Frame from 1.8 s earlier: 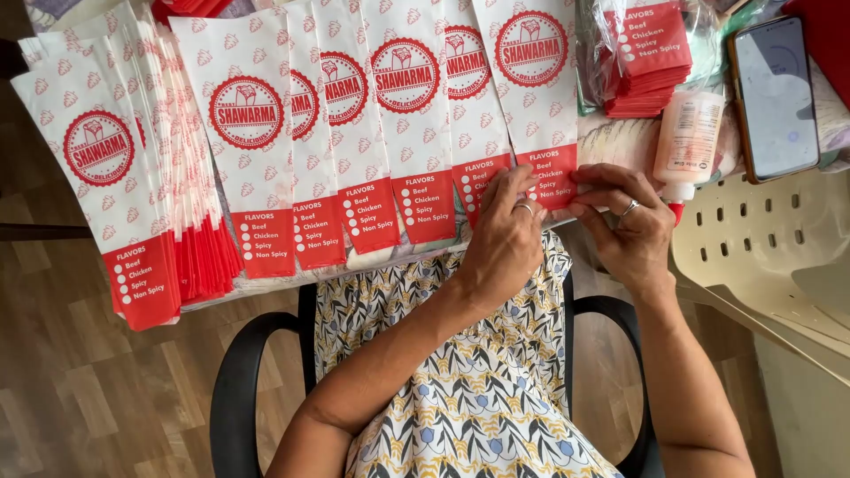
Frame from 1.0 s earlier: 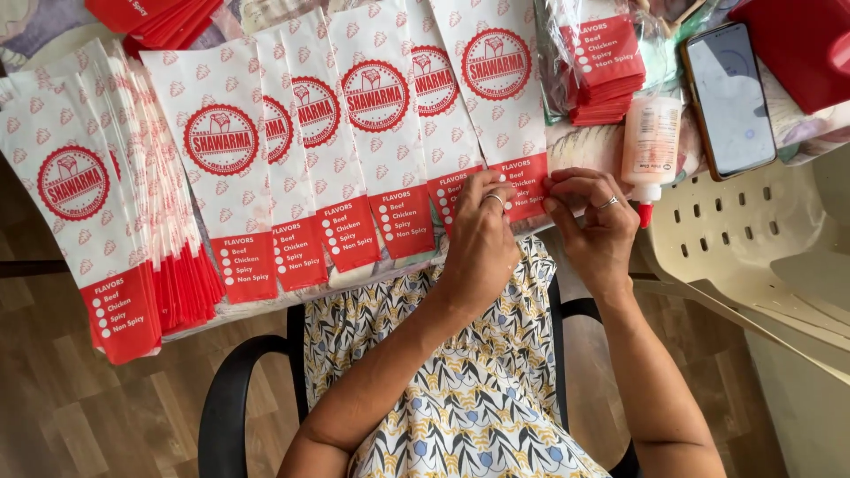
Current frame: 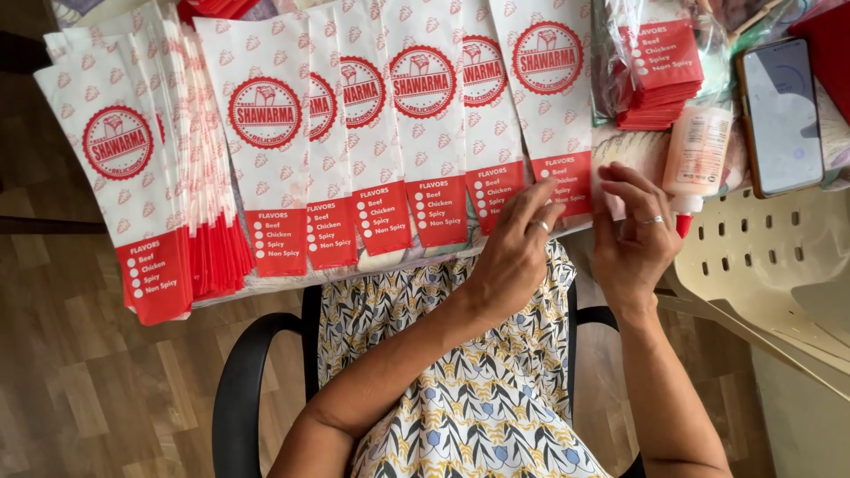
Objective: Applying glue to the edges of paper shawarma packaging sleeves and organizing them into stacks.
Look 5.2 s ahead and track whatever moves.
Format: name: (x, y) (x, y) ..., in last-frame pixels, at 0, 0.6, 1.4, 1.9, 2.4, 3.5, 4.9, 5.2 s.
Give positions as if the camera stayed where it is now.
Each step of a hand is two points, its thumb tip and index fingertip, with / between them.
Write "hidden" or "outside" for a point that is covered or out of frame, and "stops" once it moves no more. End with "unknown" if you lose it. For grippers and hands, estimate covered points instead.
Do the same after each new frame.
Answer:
left hand: (544, 229)/(562, 212) (484, 243)/(490, 232) (487, 222)/(483, 218) (488, 218)/(485, 207) (483, 226)/(484, 206) (425, 252)/(428, 237) (446, 235)/(423, 224) (420, 243)/(421, 229)
right hand: (599, 191)/(604, 182) (514, 231)/(513, 222) (513, 212)/(529, 204) (506, 209)/(521, 201) (529, 201)/(526, 200) (448, 246)/(443, 234) (450, 228)/(453, 220) (450, 228)/(451, 216)

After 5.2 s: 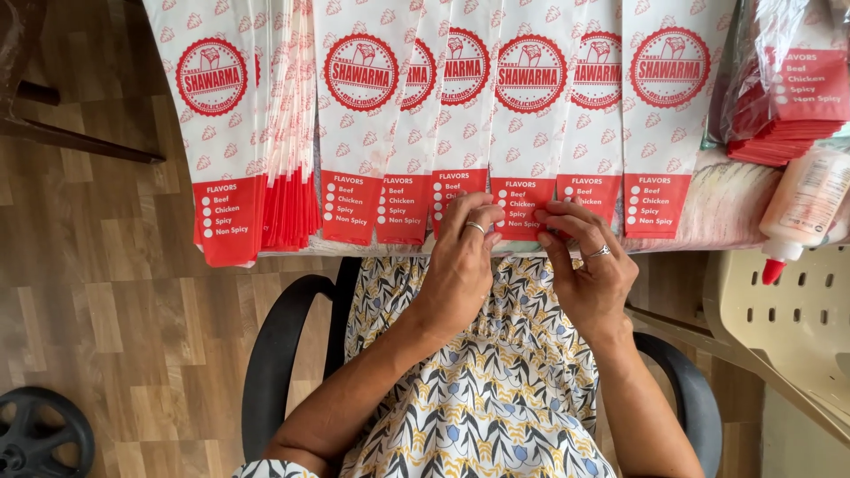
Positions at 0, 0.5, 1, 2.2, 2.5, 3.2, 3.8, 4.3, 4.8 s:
left hand: (497, 236)/(503, 222) (446, 247)/(448, 229) (445, 250)/(446, 240) (447, 230)/(440, 213) (431, 242)/(447, 228) (386, 252)/(386, 239) (385, 250)/(386, 240) (384, 234)/(376, 236) (374, 229)/(372, 221)
right hand: (539, 228)/(546, 216) (472, 246)/(468, 233) (477, 242)/(471, 240) (477, 228)/(478, 225) (479, 229)/(475, 221) (412, 250)/(410, 243) (415, 245)/(415, 245) (404, 231)/(412, 235) (409, 225)/(407, 223)

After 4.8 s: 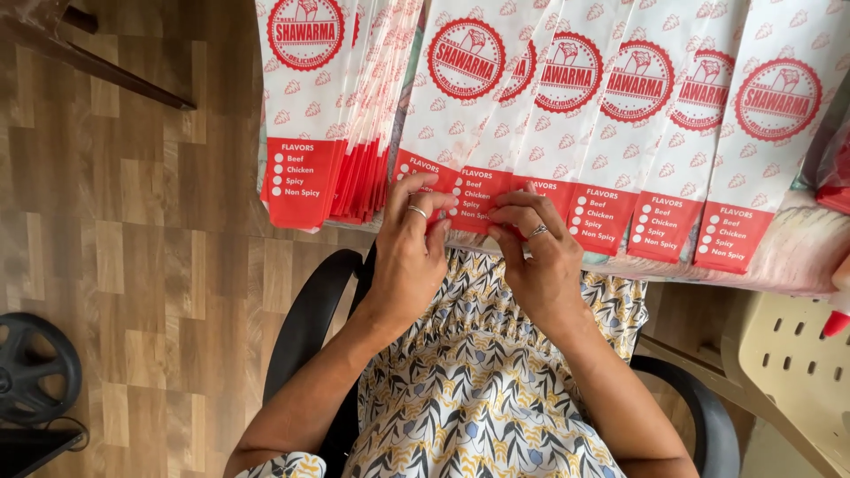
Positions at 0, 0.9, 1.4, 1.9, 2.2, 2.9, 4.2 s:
red and white shawarma sleeve: (456, 93) (456, 93) (457, 112) (452, 93) (451, 94) stops
left hand: (448, 217)/(452, 209) (450, 220)/(465, 204) (406, 245)/(425, 224) (400, 237)/(421, 206) (402, 238)/(419, 226) (408, 219)/(411, 204) (429, 228)/(421, 199)
right hand: (492, 220)/(491, 217) (499, 226)/(504, 219) (418, 256)/(424, 237) (438, 238)/(441, 223) (439, 238)/(442, 235) (442, 223)/(446, 225) (443, 220)/(442, 213)

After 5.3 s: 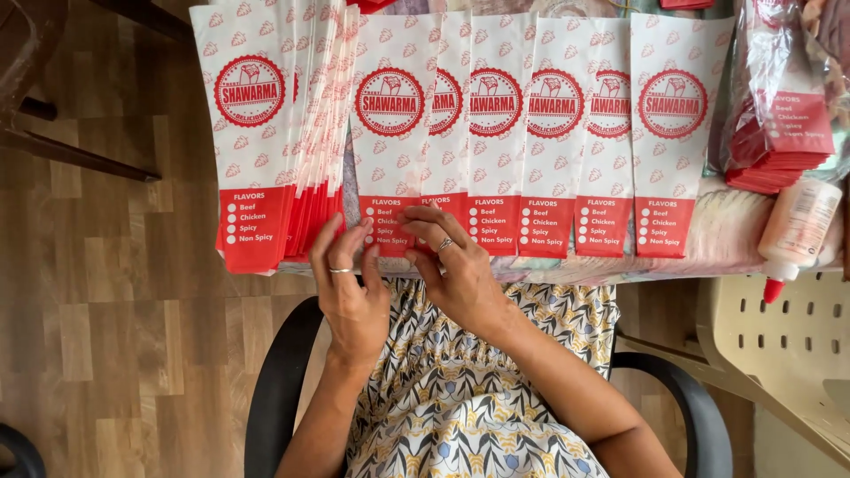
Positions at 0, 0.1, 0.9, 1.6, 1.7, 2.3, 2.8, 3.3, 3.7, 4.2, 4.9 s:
left hand: (371, 245)/(363, 224) (367, 244)/(361, 224) (427, 248)/(430, 233) (481, 244)/(497, 212) (475, 244)/(497, 212) (507, 247)/(536, 229) (522, 242)/(548, 221) (572, 245)/(595, 217) (584, 240)/(607, 221) (605, 243)/(640, 229) (651, 245)/(668, 225)
right hand: (405, 246)/(398, 228) (406, 245)/(397, 228) (533, 233)/(529, 224) (500, 235)/(502, 219) (501, 234)/(501, 217) (565, 233)/(568, 219) (559, 236)/(559, 220) (629, 238)/(640, 229) (625, 234)/(626, 222) (705, 242)/(715, 232) (703, 237)/(710, 231)

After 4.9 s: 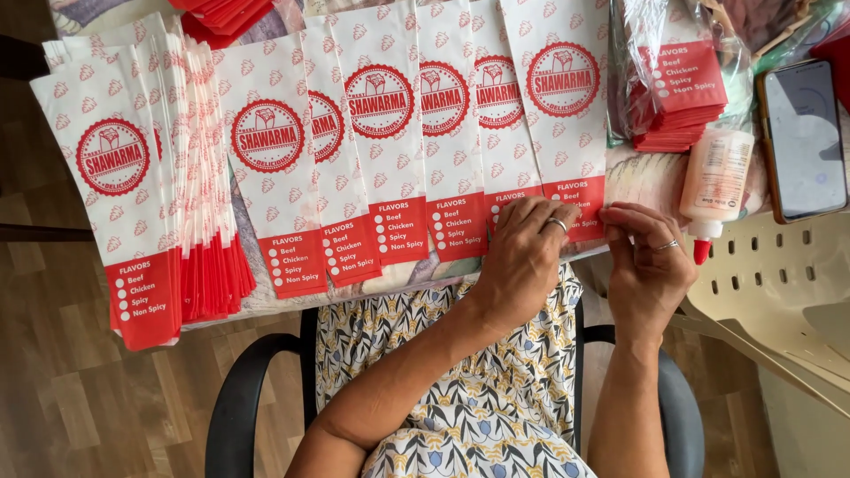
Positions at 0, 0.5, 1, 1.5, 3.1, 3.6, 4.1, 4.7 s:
red and white shawarma sleeve: (566, 112) (568, 109) (564, 112) (565, 113) (530, 92) stops
round purple cloth with beige frill: (757, 16) (757, 16) (757, 16) (757, 16) outside outside outside outside
small stack of shawarma sleeves: (223, 19) (223, 19) (223, 19) (223, 19) outside (109, 2) stops
left hand: (565, 234)/(576, 211) (554, 237)/(575, 207) (555, 242)/(580, 209) (565, 233)/(596, 207) outside outside outside outside
right hand: (610, 219)/(614, 212) (599, 220)/(611, 215) (607, 222)/(613, 212) (778, 151)/(808, 135) outside outside outside outside

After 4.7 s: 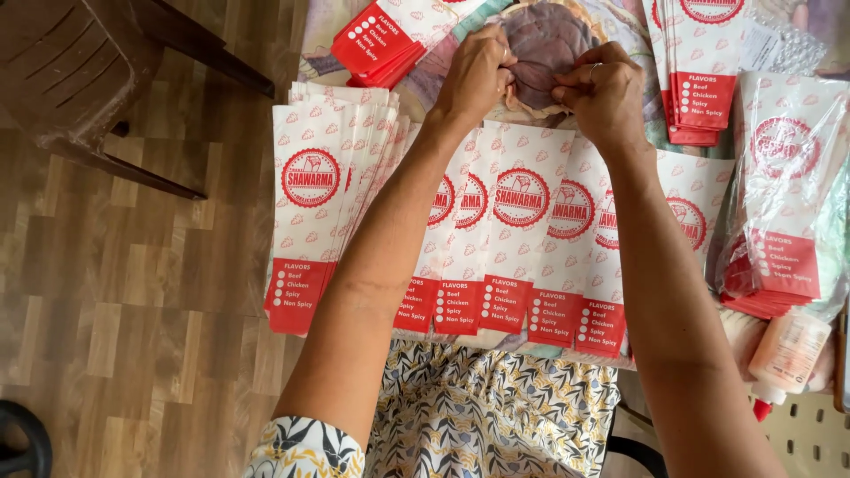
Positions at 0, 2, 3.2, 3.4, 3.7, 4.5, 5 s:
red and white shawarma sleeve: (683, 243) (683, 243) (634, 256) (584, 246) (577, 252) (558, 258) (492, 258)
red and white shawarma sleeve: (607, 250) (607, 250) (611, 206) hidden hidden hidden hidden
red and white shawarma sleeve: (515, 224) (515, 224) (496, 237) (506, 239) (520, 245) hidden hidden
red and white shawarma sleeve: (436, 231) (436, 231) (445, 194) (463, 201) (477, 209) hidden hidden
round purple cloth with beige frill: (547, 56) hidden (544, 109) stops

